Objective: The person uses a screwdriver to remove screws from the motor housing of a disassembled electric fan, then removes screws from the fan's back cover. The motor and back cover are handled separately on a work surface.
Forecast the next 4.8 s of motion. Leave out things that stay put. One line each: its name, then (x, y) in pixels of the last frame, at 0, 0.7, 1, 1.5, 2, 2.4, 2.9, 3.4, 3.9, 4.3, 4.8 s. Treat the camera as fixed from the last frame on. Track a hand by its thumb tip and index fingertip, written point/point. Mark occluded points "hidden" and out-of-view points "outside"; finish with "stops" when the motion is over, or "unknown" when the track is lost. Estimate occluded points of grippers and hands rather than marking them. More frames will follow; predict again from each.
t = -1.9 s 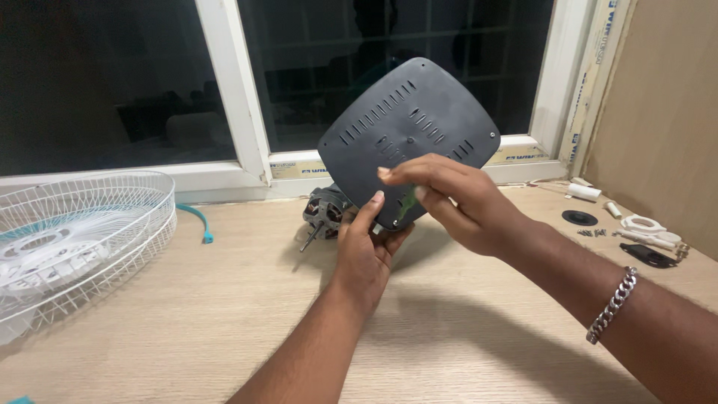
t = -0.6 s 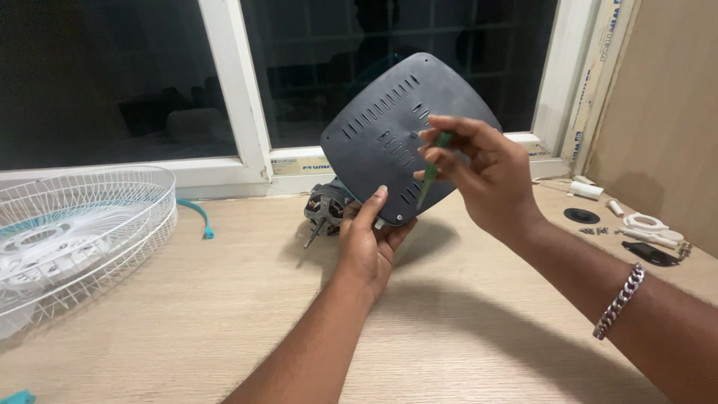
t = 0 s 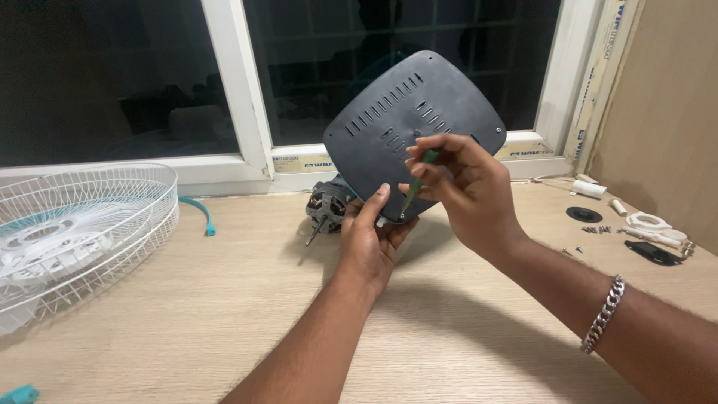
green screwdriver: (416, 183) (415, 188) (421, 186) (414, 191) (412, 200) (421, 183) (422, 184) (426, 190) (420, 247) (443, 237) (419, 228)
right hand: (423, 169)/(418, 148) (420, 175)/(419, 154) (407, 201)/(414, 173) (414, 203)/(405, 180) (409, 204)/(396, 179) (425, 171)/(423, 141) (421, 175)/(431, 148) (413, 190)/(409, 168) (400, 261)/(400, 228) (466, 174)/(444, 188) (414, 232)/(395, 235)

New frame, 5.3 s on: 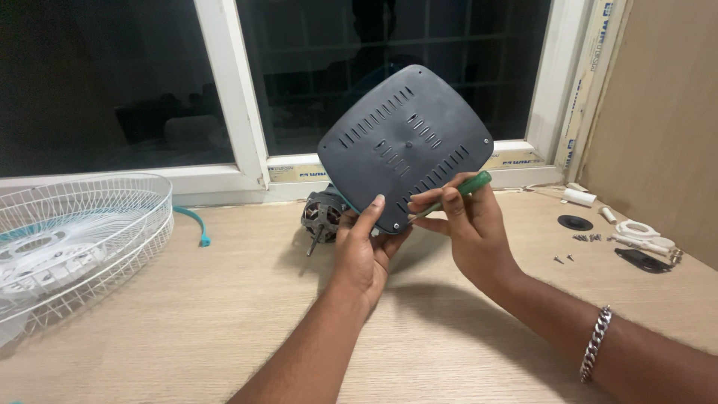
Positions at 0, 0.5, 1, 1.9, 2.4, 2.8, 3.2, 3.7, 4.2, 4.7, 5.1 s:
fan body with black base cover and motor: (406, 147) (409, 147) (410, 147) (406, 150) (406, 150) (407, 149) (407, 150) (415, 154) (419, 160) (431, 181) (427, 194)
green screwdriver: (453, 195) (444, 199) (444, 201) (417, 199) (415, 211) (412, 213) (418, 202) (420, 215) (415, 229) (409, 248) (436, 213)
left hand: (376, 198)/(376, 197) (380, 198)/(382, 195) (380, 198)/(382, 197) (376, 201)/(379, 197) (377, 200)/(380, 197) (378, 200)/(380, 198) (377, 201)/(379, 199) (382, 202)/(377, 201) (386, 203)/(378, 201) (401, 214)/(387, 208) (389, 219)/(379, 218)
right hand: (452, 191)/(446, 190) (445, 195)/(436, 192) (441, 197)/(433, 197) (414, 208)/(406, 168) (419, 215)/(409, 189) (417, 217)/(412, 191) (417, 211)/(414, 180) (401, 238)/(399, 221) (408, 238)/(404, 227) (420, 253)/(408, 237) (432, 219)/(428, 225)

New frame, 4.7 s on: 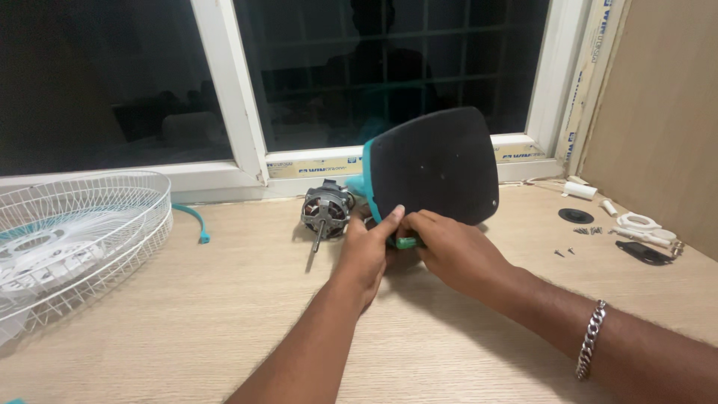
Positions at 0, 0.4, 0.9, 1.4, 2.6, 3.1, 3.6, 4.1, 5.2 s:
fan body with black base cover and motor: (429, 175) (425, 188) (417, 164) (396, 138) (402, 143) (401, 143) (403, 141) (400, 144) (396, 143)
green screwdriver: (407, 242) (435, 207) (444, 205) (456, 180) (446, 201) (433, 202) (432, 199) (428, 210) (424, 210)
left hand: (398, 208)/(385, 202) (387, 213)/(377, 213) (387, 207)/(383, 215) (387, 199)/(390, 195) stops
right hand: (418, 247)/(407, 231) (430, 213)/(426, 219) (473, 182)/(450, 203) (452, 183)/(445, 177) (434, 208)/(426, 198) (424, 221)/(417, 182) (415, 210)/(416, 187) (416, 218)/(420, 203) (426, 220)/(419, 193)

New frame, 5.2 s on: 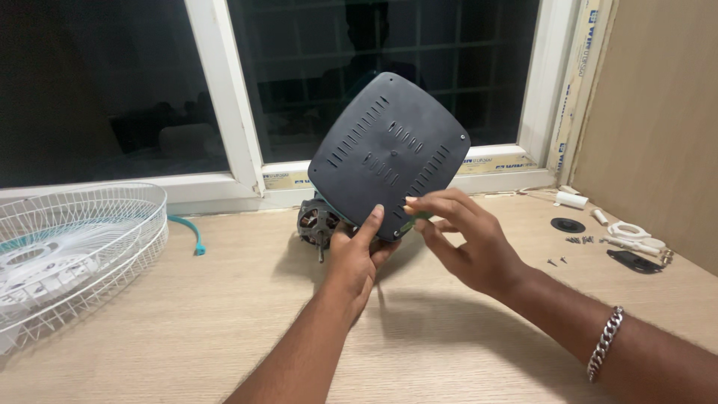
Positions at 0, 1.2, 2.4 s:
fan body with black base cover and motor: (390, 155) (403, 161) (418, 182)
green screwdriver: (417, 221) (425, 234) (505, 181)
left hand: (377, 209)/(379, 209) (390, 215)/(381, 209) (378, 216)/(374, 215)
right hand: (419, 231)/(412, 204) (405, 248)/(408, 236) (476, 182)/(488, 180)

